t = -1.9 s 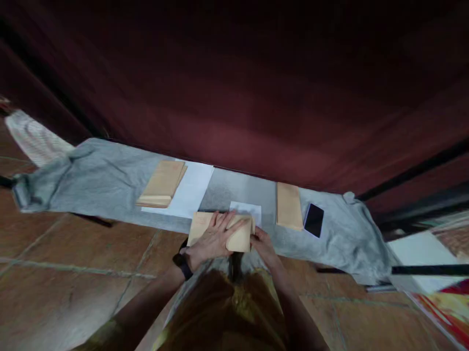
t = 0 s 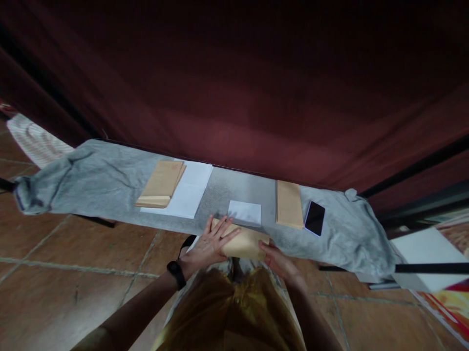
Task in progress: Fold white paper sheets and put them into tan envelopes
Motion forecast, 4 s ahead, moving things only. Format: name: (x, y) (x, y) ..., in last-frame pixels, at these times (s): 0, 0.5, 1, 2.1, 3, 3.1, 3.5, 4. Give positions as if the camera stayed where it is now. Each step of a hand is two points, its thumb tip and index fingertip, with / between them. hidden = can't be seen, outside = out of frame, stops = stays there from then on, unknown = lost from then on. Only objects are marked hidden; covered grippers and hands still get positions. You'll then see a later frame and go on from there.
tan envelope: (236, 240) (233, 242) (210, 223) (205, 223) (204, 232) (205, 231) (220, 229) (223, 227)
folded white paper sheet: (245, 213) (245, 213) (246, 214) (250, 211) (242, 224) (244, 224) (250, 219) (252, 221)
left hand: (227, 257)/(239, 230) (227, 256)/(242, 232) (211, 237)/(211, 210) (206, 238)/(204, 210) (219, 243)/(224, 214) (220, 242)/(227, 214) (232, 241)/(241, 213) (235, 240)/(245, 213)
right hand: (260, 242)/(252, 241) (254, 239)/(250, 238) (256, 218)/(260, 214) (263, 216)/(261, 216) (252, 224)/(253, 233) (253, 225)/(254, 232) (248, 229)/(247, 234) (250, 226)/(249, 224)

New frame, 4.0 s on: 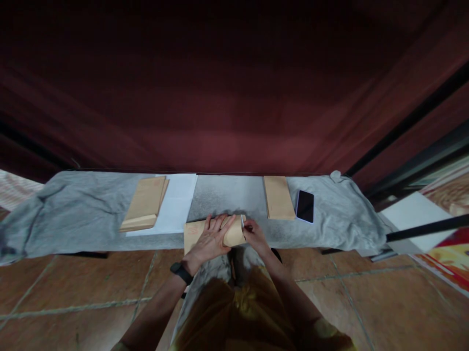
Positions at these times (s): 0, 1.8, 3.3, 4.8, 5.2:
tan envelope: (215, 235) (230, 207) (225, 208) stops
right hand: (242, 228)/(241, 226) (245, 227)/(245, 227) (242, 228)/(236, 227) (224, 206)/(221, 197) (227, 217)/(220, 208)

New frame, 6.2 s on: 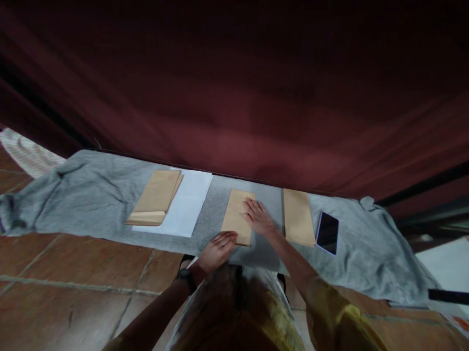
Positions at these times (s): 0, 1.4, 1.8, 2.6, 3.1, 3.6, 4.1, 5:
left hand: (232, 247)/(239, 242) (231, 248)/(240, 242) (230, 250)/(240, 243) (232, 252)/(243, 244) (234, 255)/(243, 250) (250, 226)/(253, 215) (256, 215)/(257, 201) (247, 230)/(254, 217)
right hand: (246, 216)/(243, 204) (241, 225)/(238, 213) (239, 235)/(235, 223) (245, 251)/(239, 238) (246, 251)/(239, 238) (243, 250)/(239, 240) (244, 251)/(238, 238) (247, 252)/(237, 243)

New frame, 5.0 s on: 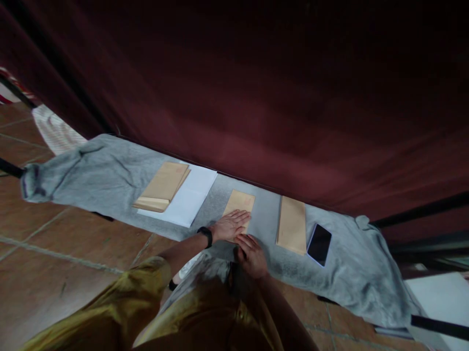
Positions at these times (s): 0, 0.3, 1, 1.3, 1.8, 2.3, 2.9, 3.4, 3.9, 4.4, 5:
left hand: (243, 229)/(251, 219) (237, 236)/(245, 228) (236, 240)/(242, 232) (246, 227)/(248, 215) (253, 215)/(256, 203) (248, 223)/(253, 213) (241, 233)/(248, 228) (234, 250)/(242, 237) (231, 244)/(238, 240) stops
right hand: (240, 249)/(232, 240) (241, 251)/(232, 242) (240, 250)/(232, 245) (239, 249)/(232, 245) (239, 251)/(232, 242) (239, 248)/(232, 243) (239, 248)/(233, 244) (240, 248)/(234, 244) (245, 226)/(242, 215) (244, 217)/(246, 205) (241, 227)/(241, 214)

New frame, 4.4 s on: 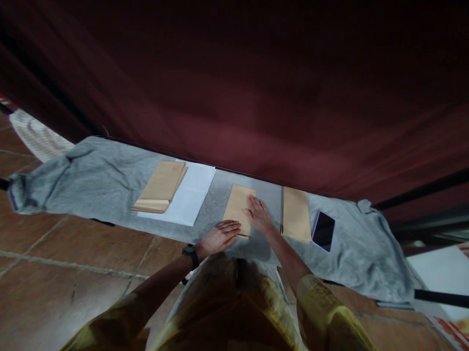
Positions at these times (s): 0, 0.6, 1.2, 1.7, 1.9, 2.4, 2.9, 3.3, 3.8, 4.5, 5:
right hand: (247, 211)/(248, 198) (245, 221)/(244, 208) (245, 227)/(239, 216) (245, 205)/(245, 194) (243, 204)/(244, 192) (236, 206)/(236, 195) (235, 216)/(231, 206) (234, 224)/(229, 216) (248, 217)/(244, 207) (243, 238)/(240, 226) (245, 239)/(239, 233)

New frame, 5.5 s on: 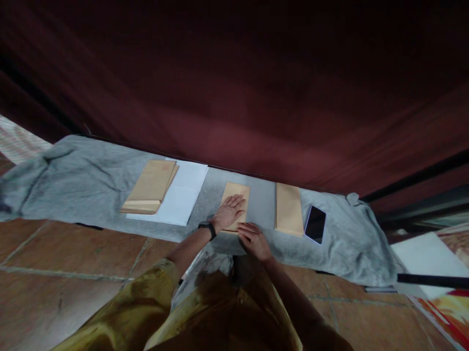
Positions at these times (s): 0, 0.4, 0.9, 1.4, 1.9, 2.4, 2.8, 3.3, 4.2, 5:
left hand: (242, 212)/(245, 202) (246, 208)/(250, 197) (243, 217)/(249, 208) (239, 228)/(244, 222) (229, 230)/(237, 225) (229, 231)/(237, 226) (230, 232)/(239, 224) (249, 221)/(249, 207) (251, 208)/(251, 195) (239, 230)/(243, 217)
right hand: (239, 235)/(234, 231) (239, 235)/(234, 232) (239, 234)/(234, 232) (240, 234)/(235, 231) (241, 234)/(235, 231) (234, 249)/(232, 235) (238, 248)/(235, 236) stops

